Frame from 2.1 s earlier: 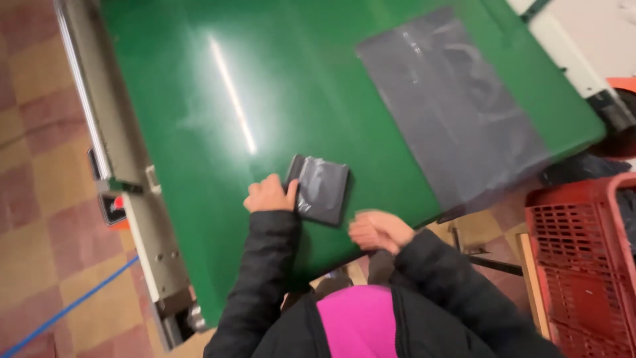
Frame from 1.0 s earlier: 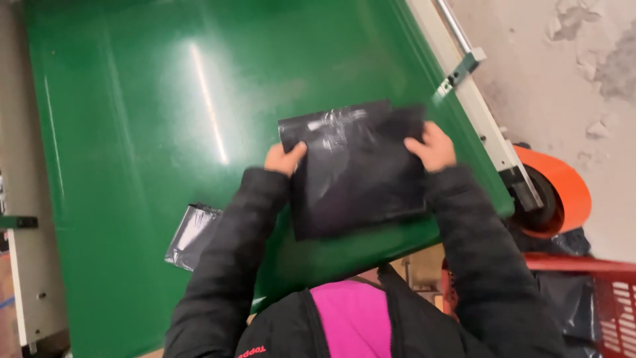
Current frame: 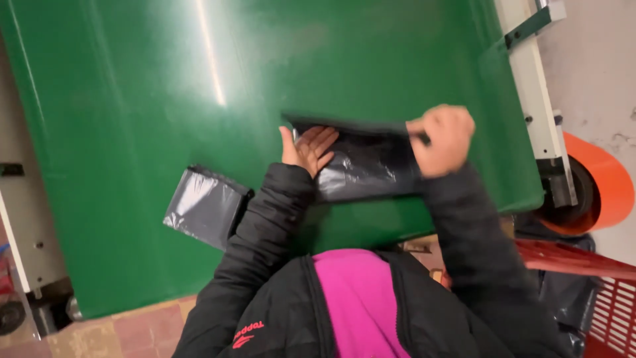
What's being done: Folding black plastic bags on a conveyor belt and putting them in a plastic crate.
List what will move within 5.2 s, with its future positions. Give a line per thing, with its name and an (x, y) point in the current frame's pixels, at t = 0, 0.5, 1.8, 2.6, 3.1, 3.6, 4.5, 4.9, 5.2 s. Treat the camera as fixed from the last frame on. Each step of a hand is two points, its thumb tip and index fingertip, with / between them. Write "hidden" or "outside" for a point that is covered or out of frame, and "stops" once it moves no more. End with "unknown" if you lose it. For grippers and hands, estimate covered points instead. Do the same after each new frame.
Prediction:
black plastic bag: (207, 206) (207, 206) (207, 206) (219, 220) (326, 309) hidden hidden hidden hidden
black plastic bag: (363, 161) (369, 171) (322, 237) (205, 220) (344, 333) (508, 335) (442, 271) (500, 312) (500, 312)
left hand: (282, 124)/(319, 122) (324, 204)/(311, 178) (289, 243)/(283, 234) (194, 208)/(172, 200) (317, 317)/(336, 319) (500, 352)/(549, 349) (438, 272)/(458, 261) outside (276, 313)/(256, 307)
right hand: (413, 134)/(414, 129) (421, 193)/(413, 182) (344, 229)/(353, 204) (218, 224)/(226, 201) (343, 346)/(367, 309) (490, 327)/(508, 322) (429, 305)/(439, 307) outside (364, 305)/(373, 296)

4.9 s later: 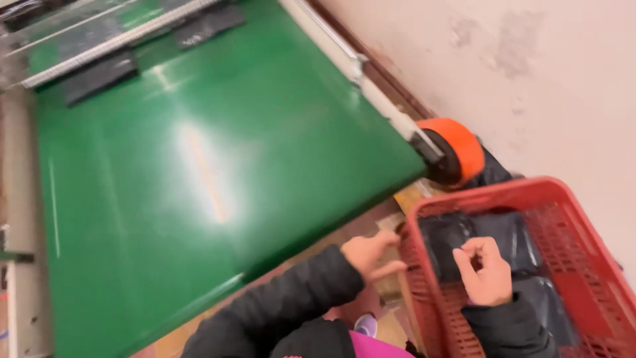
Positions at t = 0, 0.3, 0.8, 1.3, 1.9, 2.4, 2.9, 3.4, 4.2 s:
black plastic bag: (209, 25) (209, 25) (209, 25) (268, 148) (283, 156) (284, 156) (268, 140) (256, 154) (297, 172)
left hand: (401, 269)/(396, 241) (269, 269)/(252, 273) (223, 281)/(214, 257) (276, 222)/(279, 206) (242, 158)/(249, 159) (238, 152)/(234, 159) (290, 168)/(286, 153) (232, 183)/(221, 173) (282, 160)/(289, 181)
right hand: (451, 252)/(459, 251) (329, 231)/(334, 222) (331, 218)/(334, 220) (351, 209)/(343, 209) (335, 147)/(333, 132) (319, 123)/(322, 107) (296, 112)/(295, 107) (322, 171)/(313, 167) (330, 198)/(325, 197)

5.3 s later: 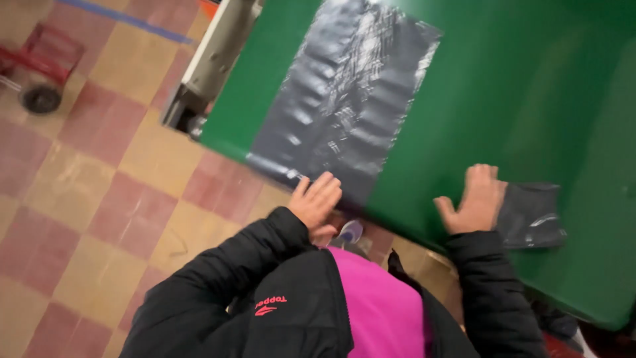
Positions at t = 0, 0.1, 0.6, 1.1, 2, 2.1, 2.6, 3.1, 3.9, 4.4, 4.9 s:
black plastic bag: (345, 99) (357, 108) (380, 127) (357, 110) (340, 107) (339, 115) (343, 125) (347, 149) (427, 203) (540, 247) (515, 216)
left hand: (334, 233)/(339, 194) (306, 220)/(311, 186) (279, 189)/(282, 182) (275, 103)/(293, 113) (352, 90)/(351, 76) (323, 71)/(336, 79) (285, 93)/(278, 73) (298, 169)/(299, 165) (438, 187)/(435, 172) (573, 234)/(563, 218) (565, 231)/(547, 209)
right hand: (439, 199)/(471, 169) (374, 229)/(384, 194) (371, 240)/(373, 234) (426, 159)/(407, 149) (387, 55)/(390, 48) (378, 67)/(380, 58) (366, 146)/(363, 141) (309, 172)/(308, 153) (436, 223)/(451, 221) (590, 271)/(628, 281) (587, 269)/(629, 271)

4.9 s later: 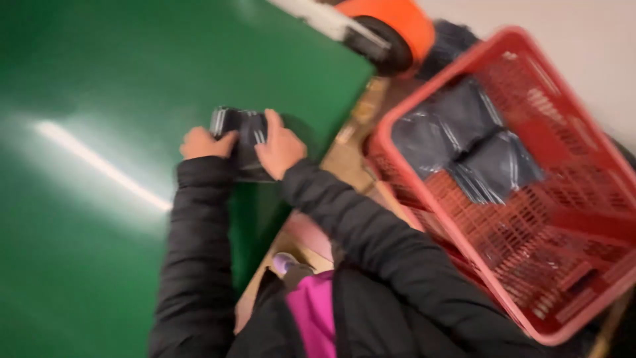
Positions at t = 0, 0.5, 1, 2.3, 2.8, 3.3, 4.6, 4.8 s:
black plastic bag: (243, 142) (420, 152) (432, 136) hidden hidden hidden hidden hidden
black plastic bag: hidden hidden hidden outside outside (44, 277) (42, 297) (31, 309)
left hand: (235, 134)/(210, 141) (389, 162)/(395, 151) (340, 201)/(338, 188) (135, 350)/(92, 351) outside (15, 304)/(27, 304) (4, 312)/(40, 283) (5, 331)/(7, 318)
right hand: (258, 145)/(270, 108) (449, 157)/(457, 145) (451, 142)/(458, 138) (142, 322)/(92, 313) (150, 320)/(131, 319) (4, 230)/(1, 221) (60, 299)/(54, 304) (80, 293)/(70, 299)

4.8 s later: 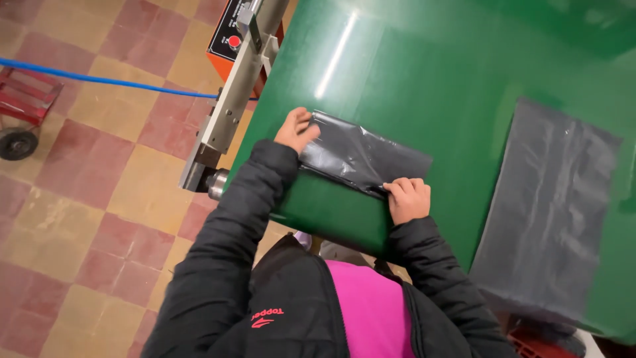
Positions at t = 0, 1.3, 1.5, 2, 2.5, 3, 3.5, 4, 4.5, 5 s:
black plastic bag: (364, 156) (396, 179) stops
black plastic bag: (547, 211) (547, 211) (542, 212) (599, 232) (528, 202) (545, 197) (549, 212) (577, 218) (556, 232) (583, 242)
left hand: (312, 126)/(306, 112) (428, 252)/(438, 236) (459, 283)/(485, 285) (508, 285)/(508, 278) (500, 149)/(486, 141) (551, 176)/(536, 164) (482, 152)/(476, 162) (513, 221)/(516, 220) (551, 193)/(536, 216) (576, 223)/(576, 214)
right hand: (390, 191)/(386, 186) (457, 292)/(449, 279) (499, 297)/(494, 285) (625, 335)/(629, 309) (586, 175)/(589, 172) (572, 175)/(587, 167) (597, 253)/(595, 243) (589, 260)/(594, 243) (544, 260)/(543, 252) (570, 261)/(565, 256)

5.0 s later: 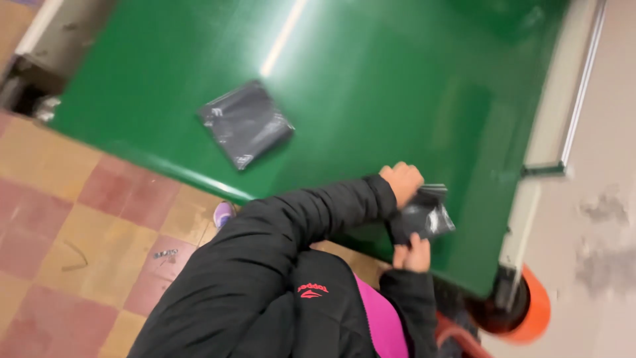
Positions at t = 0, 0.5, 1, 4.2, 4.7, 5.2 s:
black plastic bag: (421, 214) (284, 149) (281, 156) hidden hidden hidden
black plastic bag: hidden hidden hidden (242, 81) (261, 103) (254, 121)
left hand: (414, 193)/(415, 184) (276, 128)/(273, 111) (281, 139)/(272, 126) (249, 206)/(251, 170) (232, 217)/(234, 213) (160, 206)/(167, 195)
right hand: (415, 234)/(413, 230) (307, 168)/(319, 151) (289, 170)/(323, 151) (341, 194)/(321, 195) (296, 204)/(279, 207) (309, 234)/(311, 215)

